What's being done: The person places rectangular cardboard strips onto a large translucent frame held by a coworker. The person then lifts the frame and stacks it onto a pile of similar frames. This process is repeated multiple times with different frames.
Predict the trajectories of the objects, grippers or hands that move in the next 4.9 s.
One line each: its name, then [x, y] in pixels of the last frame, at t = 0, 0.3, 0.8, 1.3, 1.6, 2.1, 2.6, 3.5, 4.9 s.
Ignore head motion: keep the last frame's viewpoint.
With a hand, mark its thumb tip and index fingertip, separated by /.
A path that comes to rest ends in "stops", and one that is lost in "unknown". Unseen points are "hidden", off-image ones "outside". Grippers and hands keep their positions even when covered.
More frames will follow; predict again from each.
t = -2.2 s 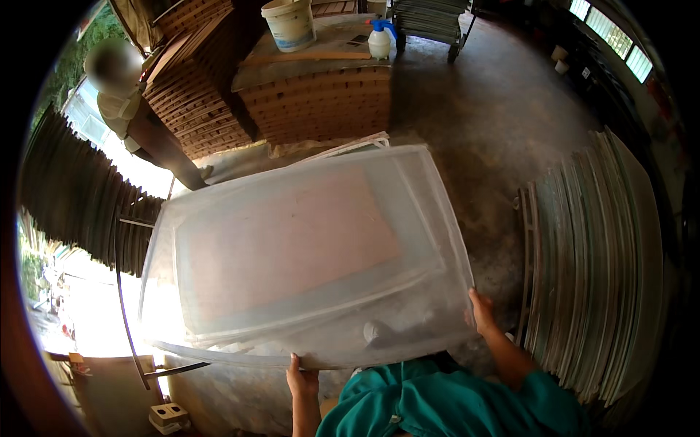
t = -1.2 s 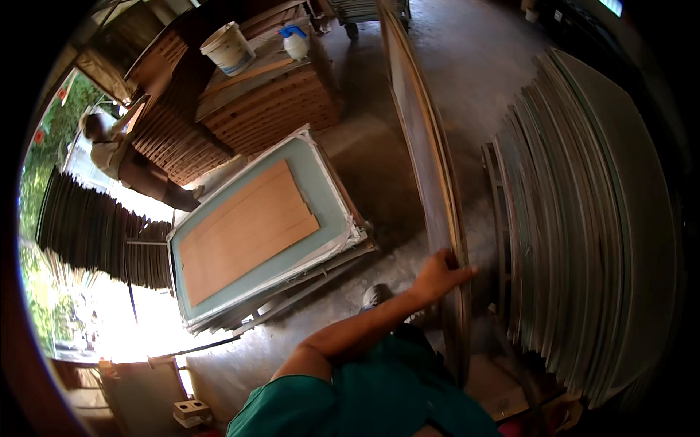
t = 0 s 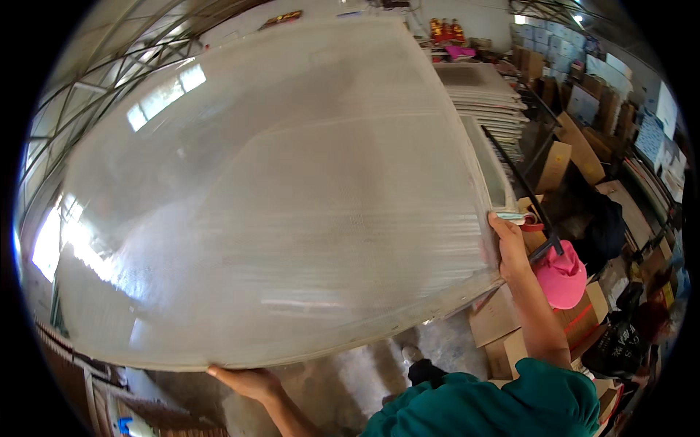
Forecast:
white mesh frame: [284, 208] [379, 149] [383, 139] [329, 216] stops
left hand: [210, 372]/[212, 345] [299, 244]/[312, 248] [335, 212]/[345, 231] [335, 329]/[343, 338] outside outside outside outside outside
right hand: [494, 214]/[486, 227] [519, 193]/[514, 204] [509, 182]/[512, 192] [386, 201]/[383, 196] [348, 317]/[342, 314] outside outside outside [379, 419]/[378, 411]

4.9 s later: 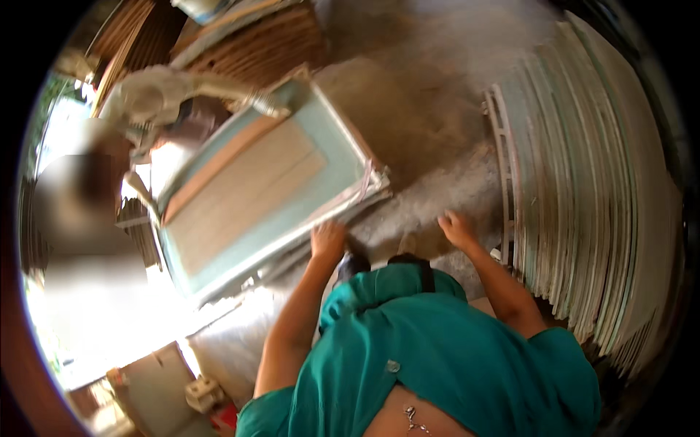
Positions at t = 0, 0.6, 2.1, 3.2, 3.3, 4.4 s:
green mesh frame with white edges: [262, 191] [262, 191] [246, 208] [369, 147] [380, 141] [634, 156]
left hand: [339, 243]/[341, 231] [338, 242]/[337, 242] [249, 279]/[264, 284] [363, 214]/[366, 211] [380, 203]/[382, 203] [485, 55]/[481, 57]
right hand: [441, 222]/[446, 220] [306, 321]/[296, 321] [373, 169]/[375, 169] [498, 300]/[491, 301] [492, 306]/[485, 307] [626, 337]/[617, 331]

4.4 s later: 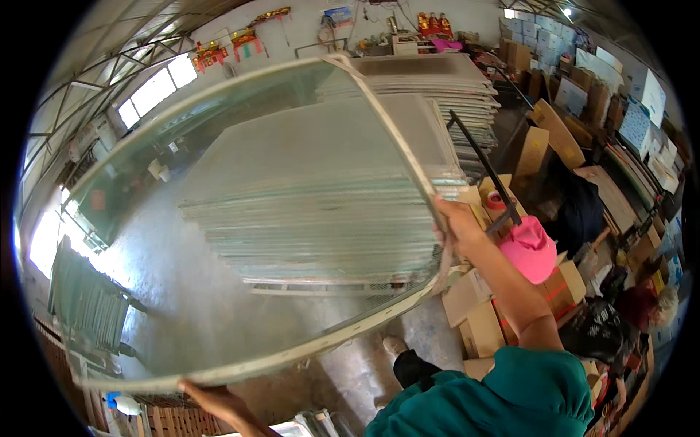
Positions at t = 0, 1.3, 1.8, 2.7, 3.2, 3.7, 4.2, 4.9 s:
green mesh frame with white edges: [257, 219] [243, 162] stops
left hand: [183, 381]/[188, 367] outside outside outside outside outside outside outside
right hand: [439, 195]/[435, 209] [304, 382]/[285, 382] outside outside outside outside [367, 412]/[366, 407] [348, 369]/[351, 366]

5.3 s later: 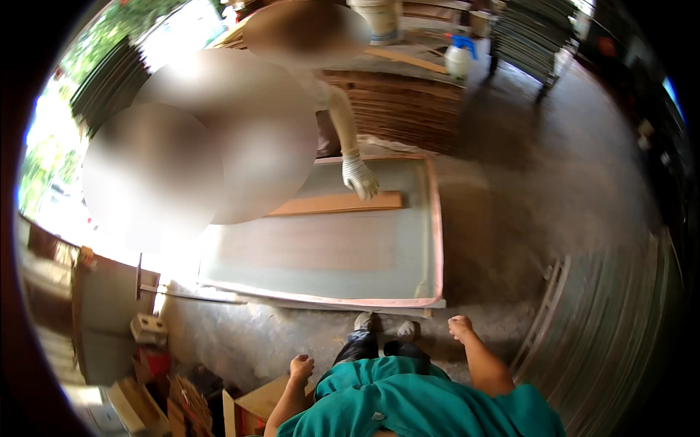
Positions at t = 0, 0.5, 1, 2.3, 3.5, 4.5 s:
mesh frame with pink edges: [323, 232] [320, 236] [306, 232] [463, 302] [614, 155] hidden
left hand: [312, 359]/[309, 356] [307, 381]/[305, 381] [277, 324]/[285, 329] [488, 314]/[480, 317] [649, 241]/[630, 182] unknown
right hand: [449, 321]/[449, 324] [432, 284]/[439, 285] [431, 299]/[437, 300] outside/[415, 436] [593, 363]/[588, 352] unknown

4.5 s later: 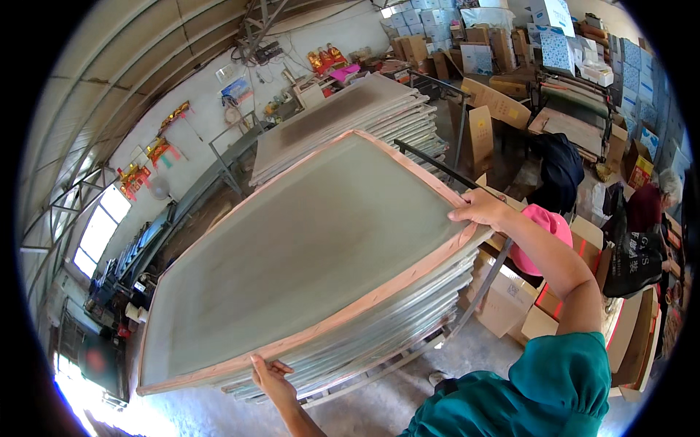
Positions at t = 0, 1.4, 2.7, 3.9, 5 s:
mesh frame with pink edges: [306, 262] hidden hidden hidden outside
right hand: [451, 218]/[454, 216] outside unknown

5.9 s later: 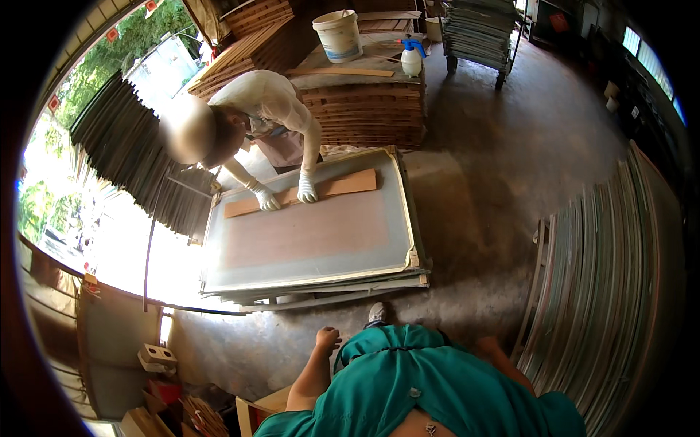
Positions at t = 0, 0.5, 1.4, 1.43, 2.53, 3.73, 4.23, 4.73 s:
left hand: [338, 332]/[337, 329] [339, 327]/[339, 325] [341, 334]/[341, 333] [341, 334]/[341, 332] [340, 332]/[340, 330] [349, 309]/[351, 312] [348, 245]/[357, 263] outside
right hand: [475, 347]/[479, 345] [473, 342]/[476, 343] [474, 334]/[474, 339] [474, 334]/[474, 338] [471, 337]/[473, 341] [458, 336]/[458, 339] [462, 341]/[464, 342] [452, 336]/[453, 337]

